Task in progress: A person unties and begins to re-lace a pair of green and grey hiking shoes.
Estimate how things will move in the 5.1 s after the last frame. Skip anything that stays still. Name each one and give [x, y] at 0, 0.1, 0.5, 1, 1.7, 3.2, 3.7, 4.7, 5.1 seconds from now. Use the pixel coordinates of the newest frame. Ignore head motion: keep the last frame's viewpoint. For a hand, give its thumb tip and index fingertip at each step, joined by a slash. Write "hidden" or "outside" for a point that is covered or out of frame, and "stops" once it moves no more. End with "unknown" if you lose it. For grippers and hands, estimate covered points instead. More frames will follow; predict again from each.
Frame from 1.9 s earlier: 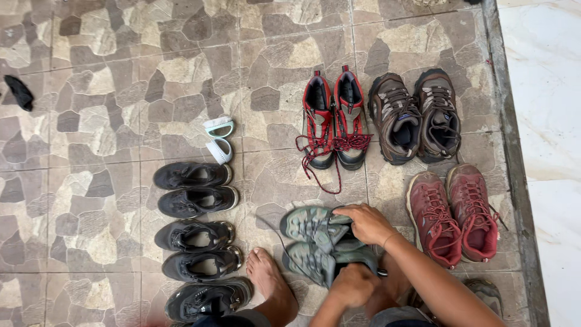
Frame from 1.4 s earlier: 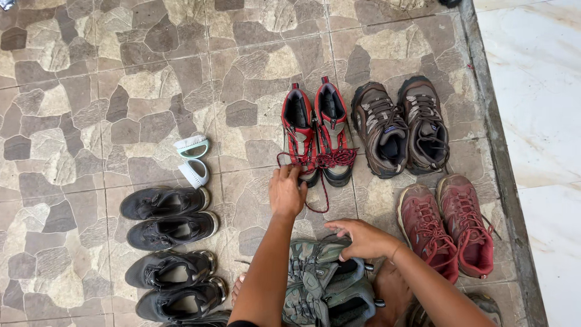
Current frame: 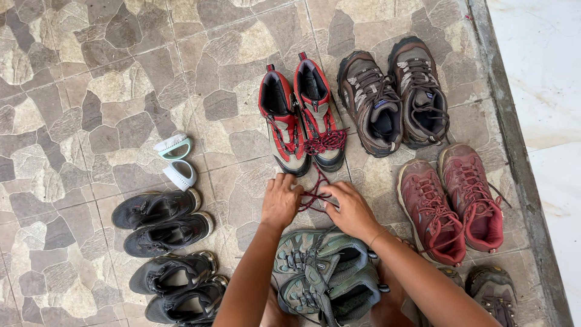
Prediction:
red patterned shoelace: [313, 193] [319, 194] [330, 176] [329, 175] [339, 199] [343, 193] [338, 194] [337, 213] [361, 195]
left hand: [299, 195]/[299, 195] [316, 201]/[315, 199] [308, 175]/[314, 179] [309, 154]/[313, 155] [336, 174]/[340, 176] [318, 184]/[321, 185] [343, 195]/[356, 192] [329, 168]/[336, 178] [360, 185]/[366, 192]
right hand: [326, 204]/[319, 190] [324, 209]/[318, 179] [383, 173]/[370, 176] [345, 194]/[346, 209] [359, 214]/[349, 207] [388, 193]/[377, 191] [356, 221]/[348, 224] [358, 225]/[365, 237] [389, 203]/[378, 179]

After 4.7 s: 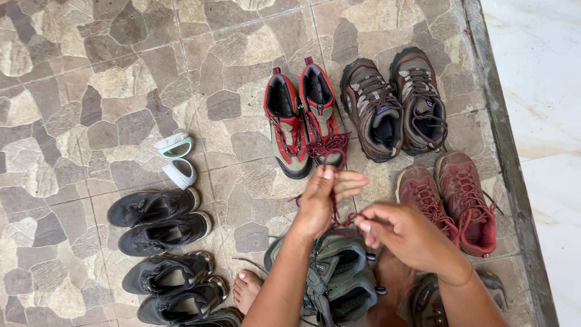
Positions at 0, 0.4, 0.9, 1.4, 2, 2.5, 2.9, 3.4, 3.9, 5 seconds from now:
red patterned shoelace: [338, 213] [361, 197] [367, 195] [358, 188] [326, 181] [365, 187] [365, 202] [355, 201] [273, 169] [337, 191]
left hand: [331, 169]/[337, 179] [360, 187]/[366, 194] [381, 206]/[377, 207] [367, 199]/[377, 213] [325, 174]/[333, 180] [373, 199]/[382, 208] [378, 220]/[389, 214] [371, 219]/[379, 208] [278, 160]/[280, 148] [344, 195]/[353, 204]
right hand: [359, 225]/[365, 237] [389, 205]/[379, 181] [387, 195]/[389, 177] [392, 172]/[391, 154] [362, 228]/[354, 223] [381, 196]/[379, 179] [386, 190]/[383, 174] [385, 176]/[385, 146] [341, 244]/[340, 244] [352, 183]/[356, 152]

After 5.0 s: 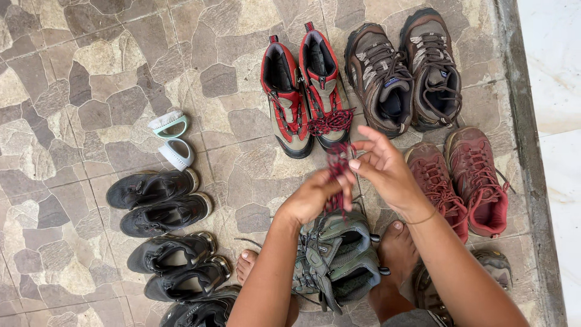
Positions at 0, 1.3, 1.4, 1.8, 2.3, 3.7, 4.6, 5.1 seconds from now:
red patterned shoelace: [340, 173] [326, 162] [328, 162] [318, 162] [345, 168] [293, 122] [303, 115] [300, 120]
left hand: [346, 176]/[356, 186] [335, 160]/[344, 160] [338, 161]/[348, 160] [323, 155]/[333, 151] [370, 183]/[365, 179] [293, 138]/[282, 121] [297, 138]/[298, 117] [291, 149]/[293, 116]
right hand: [356, 164]/[360, 130] [363, 195]/[360, 165] [354, 186]/[352, 173] [369, 191]/[368, 174] [364, 179]/[364, 166] [309, 123]/[311, 97] [336, 140]/[337, 135] [341, 140]/[334, 134]

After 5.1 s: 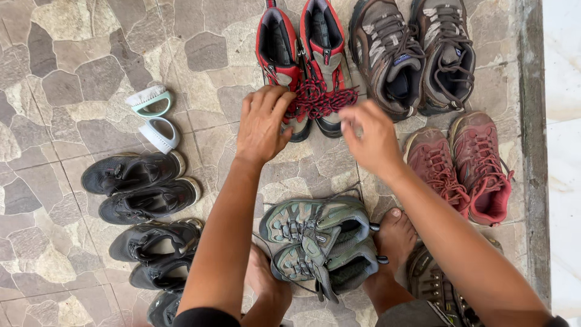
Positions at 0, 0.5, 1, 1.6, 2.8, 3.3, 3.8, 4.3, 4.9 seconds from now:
green and grey hiking shoe: [314, 221] [320, 220] [316, 200] [308, 201] [334, 227] [334, 227] [334, 227] [334, 227] [316, 205]
green and grey hiking shoe: [323, 263] [323, 263] [323, 263] [360, 202] [347, 186] [351, 188] [349, 187] [350, 187] [344, 182]
left hand: [290, 132]/[294, 95] [310, 195]/[307, 197] [291, 178]/[284, 178] [293, 178]/[283, 170] [347, 198]/[360, 197] [345, 212]/[358, 178] [354, 204]/[343, 174] [359, 199]/[344, 156] [314, 201]/[283, 165]
right hand: [346, 124]/[338, 117] [359, 215]/[351, 197] [345, 231]/[343, 197] [367, 180]/[355, 172] [387, 193]/[380, 187] [366, 205]/[390, 156] [359, 197]/[364, 185] [360, 176]/[373, 170] [348, 192]/[370, 159]

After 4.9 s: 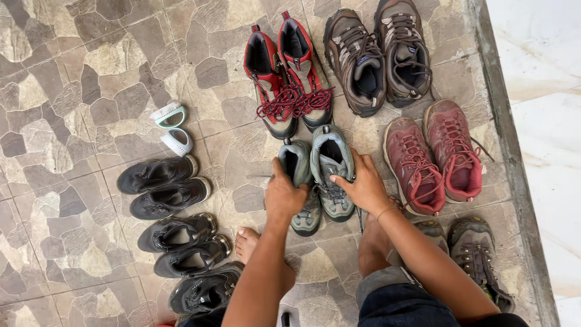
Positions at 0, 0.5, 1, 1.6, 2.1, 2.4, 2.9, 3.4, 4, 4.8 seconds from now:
green and grey hiking shoe: [300, 186] [234, 176] stops
green and grey hiking shoe: [333, 174] [333, 174] [335, 174] [333, 174] [329, 178] [308, 184] [309, 181] [311, 183] [313, 181] [316, 182]
left hand: [302, 187]/[274, 159] [238, 174]/[209, 158] [340, 174]/[340, 164] [310, 172]/[310, 164] [323, 189]/[308, 166] [304, 193]/[286, 178] [304, 186]/[289, 168] [303, 188]/[289, 173] [323, 197]/[325, 196] [319, 171]/[281, 152]
right hand: [331, 177]/[350, 149] [329, 181]/[349, 142] [389, 183]/[379, 177] [355, 182]/[353, 145] [337, 194]/[345, 157] [324, 197]/[323, 164] [322, 192]/[326, 158] [326, 189]/[336, 156] [338, 187]/[333, 170] [331, 189]/[334, 186]

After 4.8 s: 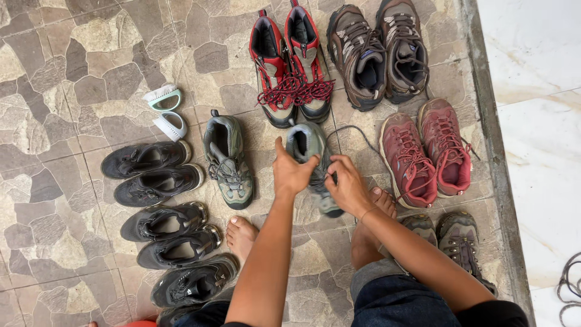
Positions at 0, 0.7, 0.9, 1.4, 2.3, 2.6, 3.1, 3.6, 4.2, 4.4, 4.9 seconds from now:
green and grey hiking shoe: [315, 168] [325, 156] [332, 155] [334, 154] [329, 151] [332, 151] [328, 150] [327, 150] [329, 147] [329, 145] [322, 175]
left hand: [318, 158]/[279, 138] [326, 185]/[311, 151] [329, 182]/[311, 150] [325, 178]/[306, 147] [325, 175]/[306, 144] [326, 173]/[307, 143] [326, 171]/[308, 141] [325, 168]/[308, 139] [319, 161]/[303, 135] [320, 157]/[304, 134] [311, 154]/[302, 149]
right hand: [328, 177]/[331, 174] [340, 177]/[345, 174] [355, 180]/[358, 177] [365, 164]/[369, 162] [335, 168]/[336, 163] [363, 164]/[366, 161] [358, 159]/[360, 158] [363, 161]/[366, 137] [359, 142]/[368, 108] [343, 186]/[324, 152] [334, 186]/[325, 149]

